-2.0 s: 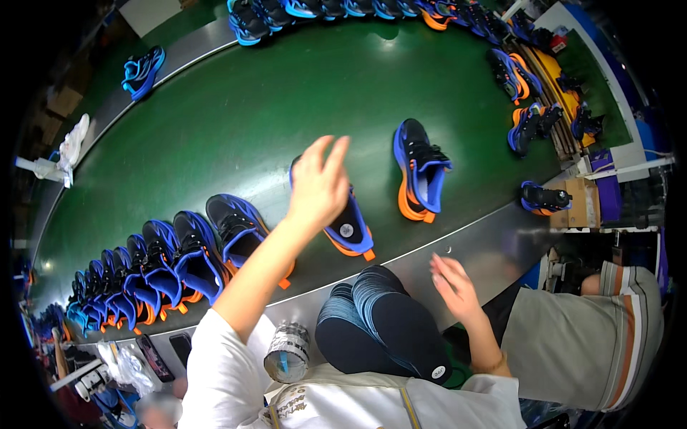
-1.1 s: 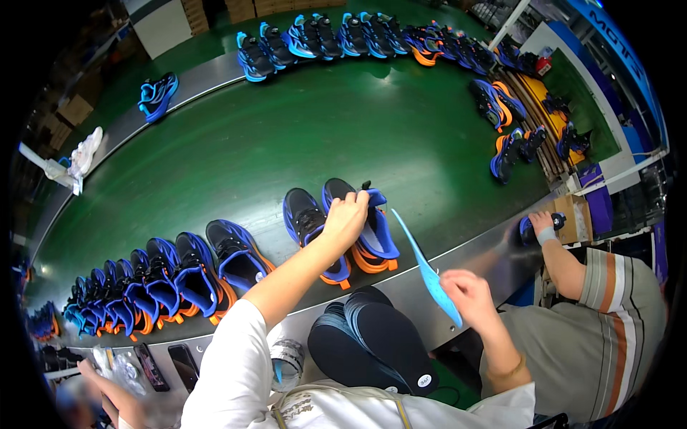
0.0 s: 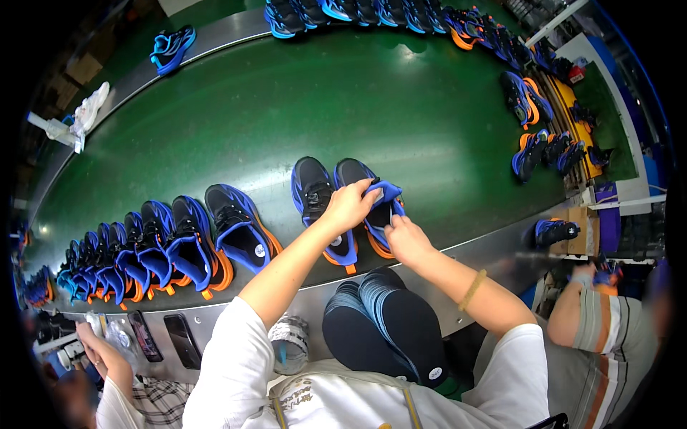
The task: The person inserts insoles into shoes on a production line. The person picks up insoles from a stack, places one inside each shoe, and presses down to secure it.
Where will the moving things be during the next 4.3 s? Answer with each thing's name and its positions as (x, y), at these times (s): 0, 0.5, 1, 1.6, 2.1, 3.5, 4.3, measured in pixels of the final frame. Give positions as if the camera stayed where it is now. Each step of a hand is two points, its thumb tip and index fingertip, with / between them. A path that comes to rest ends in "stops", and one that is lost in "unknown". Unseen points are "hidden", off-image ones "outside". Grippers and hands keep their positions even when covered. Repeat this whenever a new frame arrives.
black, blue and orange sneaker: (320, 206) (320, 206) (320, 206) (340, 194) (354, 210) (323, 200) (323, 200)
black, blue and orange sneaker: (370, 206) (371, 207) (369, 207) (372, 216) (381, 187) (361, 170) (361, 170)
black, blue and orange sneaker: hidden (461, 162) (461, 162) (461, 162) (456, 164) (452, 195) (410, 190)
black insole with blue underside: (381, 218) (378, 217) (382, 226) (389, 240) (383, 192) (368, 184) (368, 184)
black insole with blue underside: hidden hidden hidden hidden (443, 320) (478, 291) (429, 197)
left hand: (378, 192)/(369, 181) (375, 195)/(370, 182) (379, 205)/(371, 184) (376, 232)/(381, 210) (386, 150)/(385, 133) (481, 228)/(494, 208) (415, 159)/(400, 168)
right hand: (391, 237)/(392, 234) (382, 231)/(385, 227) (392, 256)/(397, 248) (414, 276)/(410, 267) (472, 198)/(475, 192) (490, 317)/(488, 294) (443, 220)/(442, 217)

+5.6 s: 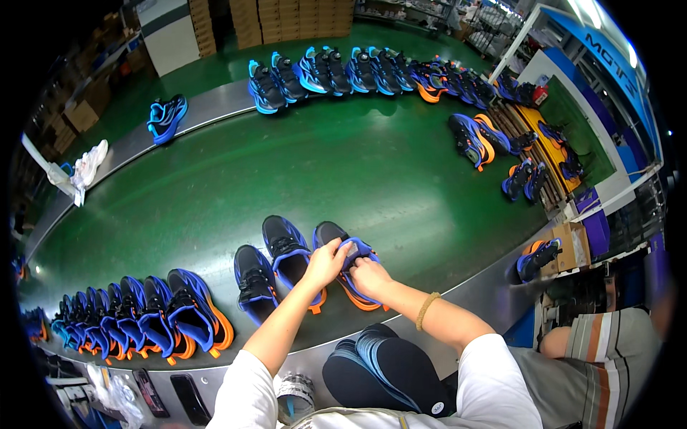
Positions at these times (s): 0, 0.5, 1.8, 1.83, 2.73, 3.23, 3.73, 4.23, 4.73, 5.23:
black, blue and orange sneaker: (349, 265) (350, 266) (338, 266) (341, 267) (353, 260) (357, 259) stops
black insole with blue underside: (356, 271) (358, 272) hidden hidden (361, 259) (363, 261) (366, 263) (369, 265) (374, 277) (361, 263)
left hand: (349, 244)/(340, 251) (350, 247)/(343, 249) (349, 283)/(349, 278) (350, 282)/(349, 276) (345, 244)/(341, 237) (368, 247)/(363, 234) (374, 247)/(368, 232) (357, 228)/(348, 220) (371, 266)/(366, 250) (356, 246)/(346, 236)
right hand: (356, 277)/(357, 277) (354, 282)/(355, 279) (369, 307)/(368, 296) (370, 306)/(369, 296) (360, 278)/(356, 273) (357, 268)/(348, 259) (358, 265)/(353, 256) (373, 293)/(383, 284) (402, 309)/(401, 302) (375, 296)/(377, 287)

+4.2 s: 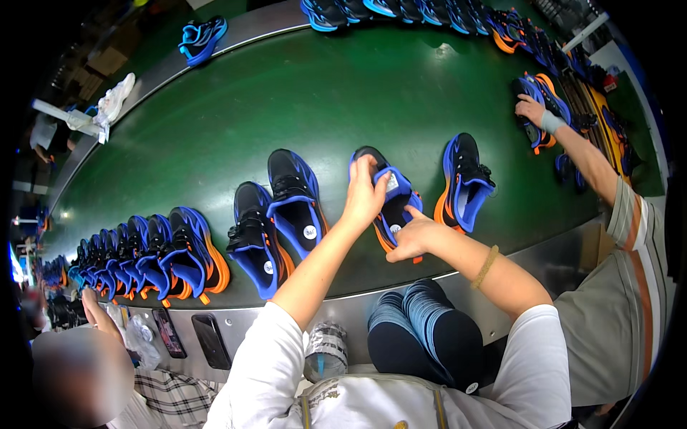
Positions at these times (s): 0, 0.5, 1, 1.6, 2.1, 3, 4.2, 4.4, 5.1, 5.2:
black, blue and orange sneaker: (386, 202) (385, 209) (381, 204) (386, 205) (381, 203) (371, 203) stops
black, blue and orange sneaker: (464, 182) (464, 182) (464, 182) (464, 182) (464, 182) (448, 204) (445, 203) (446, 203) (446, 204) (452, 205)
black insole with blue underside: (395, 218) (399, 234) (388, 214) (399, 226) (394, 220) (384, 216) stops
black insole with blue underside: hidden hidden hidden (424, 340) (424, 340) (447, 208) (439, 205) (439, 205) (450, 218) (457, 220)
left hand: (386, 174)/(377, 163) (395, 223)/(392, 205) (382, 195)/(372, 181) (387, 188)/(384, 167) (392, 187)/(387, 172) (450, 176)/(439, 171) (449, 182)/(435, 177) (449, 181)/(435, 176) (444, 182)/(440, 168) (447, 200)/(444, 178)
right hand: (392, 256)/(407, 244) (421, 281)/(421, 273) (395, 258)/(400, 246) (471, 315)/(475, 296) (485, 366)/(499, 340) (456, 223)/(457, 222) (438, 221)/(440, 215) (443, 228)/(442, 223) (455, 246)/(455, 239) (472, 258)/(474, 252)

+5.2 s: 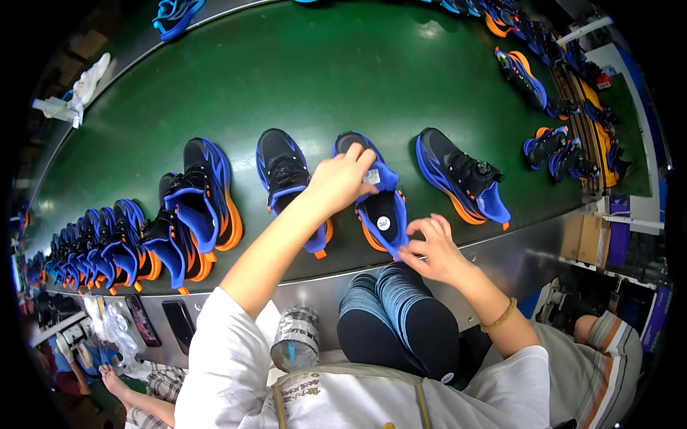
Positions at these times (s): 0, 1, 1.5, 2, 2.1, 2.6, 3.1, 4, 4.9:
black, blue and orange sneaker: (371, 194) (359, 212) stops
black, blue and orange sneaker: (462, 178) (462, 178) (462, 178) (462, 178) (462, 178) (462, 178) (462, 178) (462, 178) (441, 182)
black insole with blue underside: (381, 212) (375, 218) (377, 234) stops
black insole with blue underside: (432, 338) (432, 338) (432, 338) (432, 338) (432, 338) (432, 338) (432, 338) (432, 338) (473, 331)
left hand: (374, 186)/(370, 160) (346, 348)/(342, 335) outside unknown
right hand: (404, 257)/(408, 250) (389, 239)/(384, 225) (452, 260)/(453, 246) (438, 290)/(447, 270) (437, 290)/(447, 269) (440, 285)/(451, 263) (439, 281)/(449, 261) (458, 364)/(479, 336) (433, 376)/(454, 340)

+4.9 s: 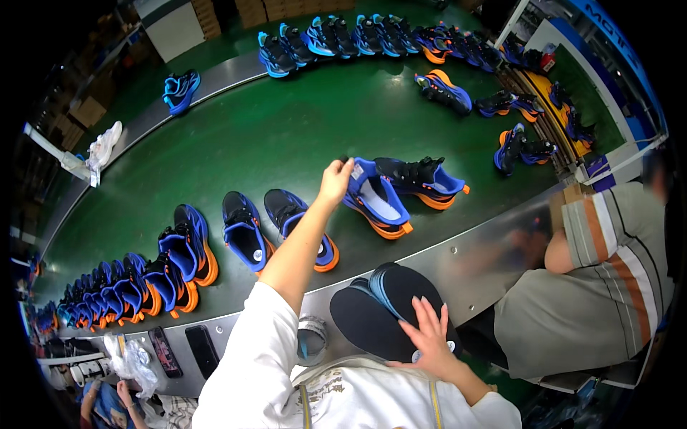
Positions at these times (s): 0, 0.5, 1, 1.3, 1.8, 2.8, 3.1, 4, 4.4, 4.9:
black, blue and orange sneaker: (374, 198) (360, 207) (362, 206) (355, 207) (384, 198) (372, 198) (369, 196) (382, 172) stops
black, blue and orange sneaker: (423, 181) (423, 181) (423, 181) (408, 172) (417, 171) (413, 167) stops
black insole with blue underside: (416, 309) (408, 249) (413, 293) stops
clear plastic water bottle: (310, 340) (310, 340) (310, 340) (310, 340) (310, 340) (310, 340) (310, 340) (334, 318) (303, 325) (310, 325)
left hand: (352, 158)/(352, 167) (345, 174)/(334, 166) (350, 181)/(345, 166) (344, 188)/(350, 173) (376, 188)/(365, 169) (369, 188)/(357, 171) (360, 184)/(348, 170) (339, 325)/(334, 323) (310, 327)/(305, 328) (361, 309)/(364, 307)
right hand: (391, 361)/(405, 323) (431, 299)/(430, 263) (455, 206)/(456, 185) (437, 186)/(443, 174) (429, 200)/(433, 188) (395, 227)/(395, 221) (391, 226)/(390, 219) (402, 197)/(402, 184) (446, 263)/(437, 258) (434, 307)/(430, 289)

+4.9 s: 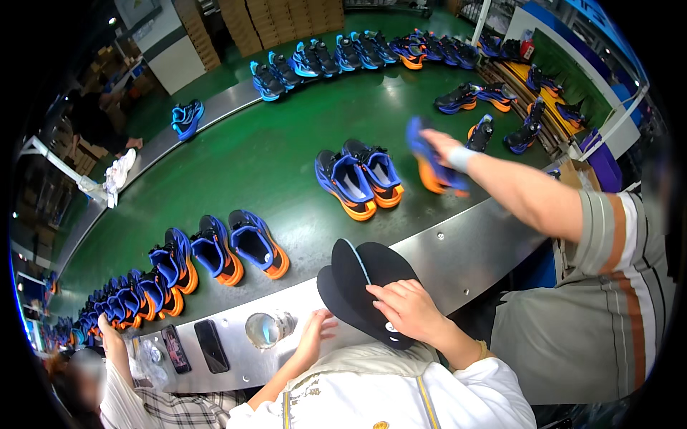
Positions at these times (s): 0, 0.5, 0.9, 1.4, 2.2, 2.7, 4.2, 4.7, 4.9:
black, blue and orange sneaker: (433, 159) (433, 159) (401, 145) (399, 141) (406, 164) hidden hidden hidden hidden
black insole with blue underside: (363, 290) (373, 298) (373, 298) (373, 298) (373, 298) hidden hidden hidden hidden
left hand: (321, 313)/(327, 312) (313, 292)/(339, 292) (335, 291)/(359, 297) (340, 290)/(358, 293) (359, 316)/(370, 325) (470, 379)/(466, 381) unknown
right hand: (380, 307)/(372, 287) (424, 195)/(428, 174) (414, 142)/(419, 142) (406, 146)/(409, 144) (480, 316)/(478, 314) outside unknown

